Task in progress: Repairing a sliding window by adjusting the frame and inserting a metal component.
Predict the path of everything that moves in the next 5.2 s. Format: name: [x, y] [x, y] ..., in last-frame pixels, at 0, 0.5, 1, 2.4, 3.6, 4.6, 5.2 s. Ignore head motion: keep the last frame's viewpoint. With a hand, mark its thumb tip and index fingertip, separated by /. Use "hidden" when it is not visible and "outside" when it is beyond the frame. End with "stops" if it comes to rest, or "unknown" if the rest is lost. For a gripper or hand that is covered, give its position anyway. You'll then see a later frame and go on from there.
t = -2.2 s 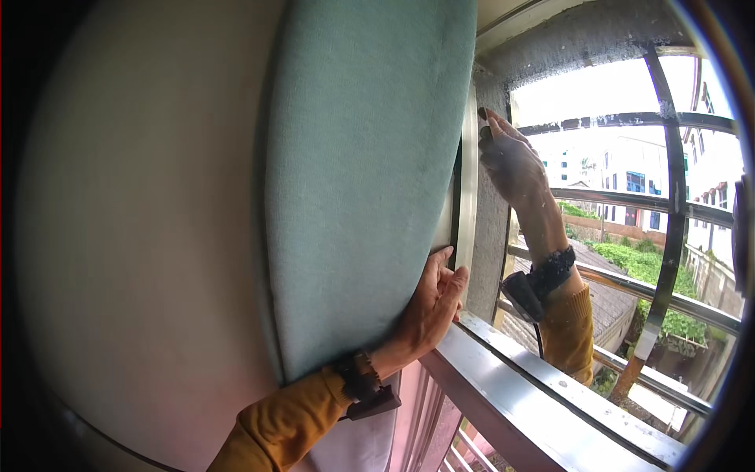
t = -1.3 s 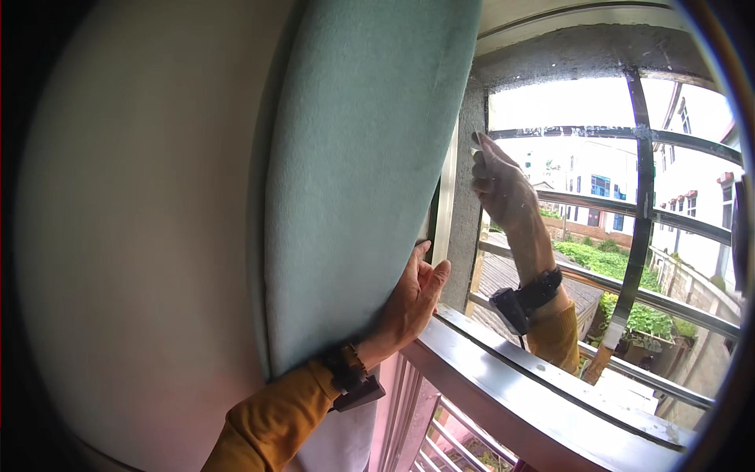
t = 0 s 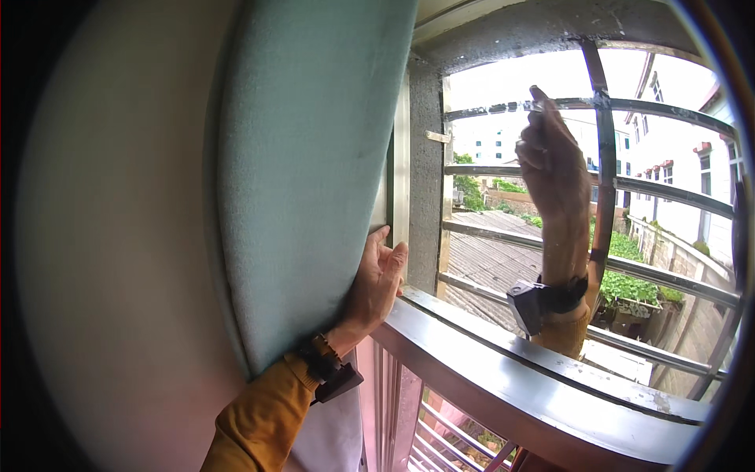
small flat metal blade: [540, 98] [474, 115] [498, 105] [619, 106] [460, 103] [444, 98] [488, 108]
right hand: [548, 111]/[530, 90] [483, 123]/[465, 109] [508, 120]/[491, 102] [611, 137]/[603, 99] [472, 111]/[461, 95] [463, 110]/[451, 97] [468, 121]/[453, 105]

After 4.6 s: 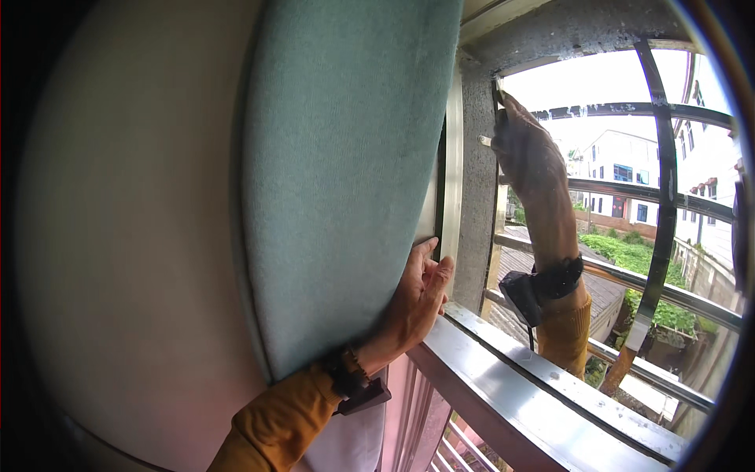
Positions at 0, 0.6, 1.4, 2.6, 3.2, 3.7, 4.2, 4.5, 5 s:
small flat metal blade: [500, 94] [548, 105] [501, 130] [617, 107] [613, 97] [487, 163] [484, 155] [531, 117] [530, 122]
left hand: [461, 261]/[447, 245] [442, 261]/[431, 248] [446, 259]/[433, 247] [442, 257]/[434, 248] [445, 262]/[435, 249] [453, 265]/[437, 253] [452, 264]/[439, 254] [453, 263]/[441, 250] [450, 265]/[436, 247]
right hand: [521, 107]/[508, 94] [527, 119]/[511, 102] [519, 139]/[504, 124] [612, 136]/[591, 105] [624, 129]/[607, 93] [497, 173]/[483, 160] [502, 160]/[487, 149] [532, 135]/[513, 115] [532, 139]/[514, 118]

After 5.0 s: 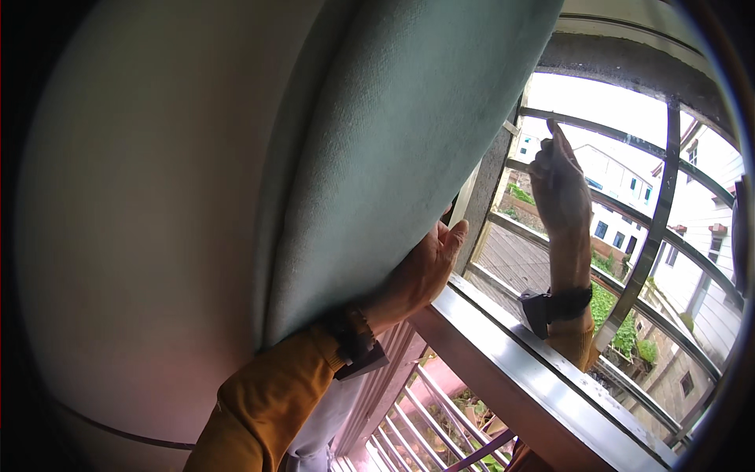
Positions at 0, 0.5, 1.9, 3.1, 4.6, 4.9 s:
small flat metal blade: [554, 129] [573, 136] [580, 123] [588, 102] [610, 111] [606, 111]
right hand: [553, 142]/[541, 120] [576, 155]/[563, 130] [586, 135]/[572, 117] [584, 118]/[576, 100] [609, 127]/[598, 105] [615, 125]/[600, 103]

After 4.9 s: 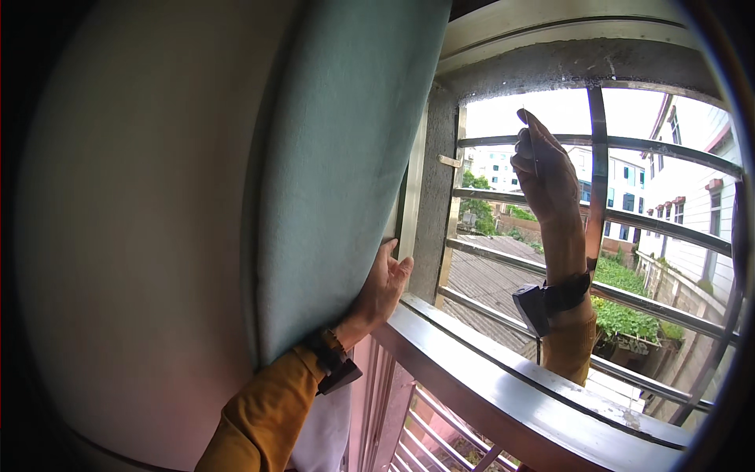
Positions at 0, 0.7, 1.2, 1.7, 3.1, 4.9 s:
small flat metal blade: [525, 118] [573, 96] [624, 91] [682, 105] [536, 466] outside
left hand: [409, 261]/[393, 241] [407, 261]/[388, 242] [412, 261]/[395, 242] [411, 262]/[392, 246] [400, 330]/[409, 317] unknown
right hand: [535, 129]/[520, 111] [582, 111]/[567, 90] [621, 118]/[601, 92] [664, 128]/[650, 93] [552, 448]/[556, 434] outside

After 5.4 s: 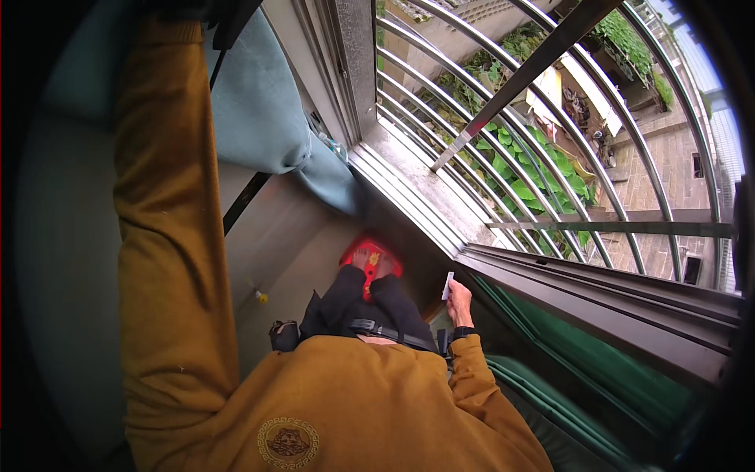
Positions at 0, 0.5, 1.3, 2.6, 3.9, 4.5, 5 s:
right hand: [451, 281]/[448, 285] [441, 277]/[439, 281] [450, 252]/[447, 259] [451, 295]/[443, 300] [455, 265]/[451, 272] [457, 269]/[451, 276] [460, 285]/[453, 291]

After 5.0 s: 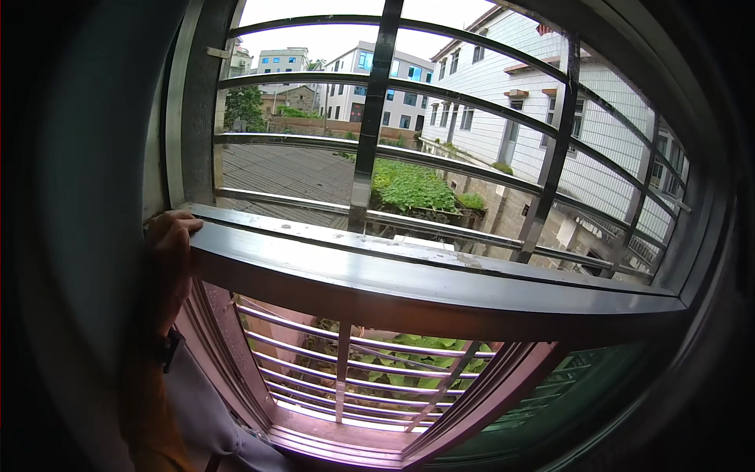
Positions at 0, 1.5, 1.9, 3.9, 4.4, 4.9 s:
small flat metal blade: hidden [499, 442] [595, 359] hidden hidden hidden
left hand: [201, 233]/[200, 227] [172, 237]/[183, 230] [176, 233]/[185, 223] unknown
right hand: outside [506, 442]/[501, 444] [599, 356]/[598, 354] unknown

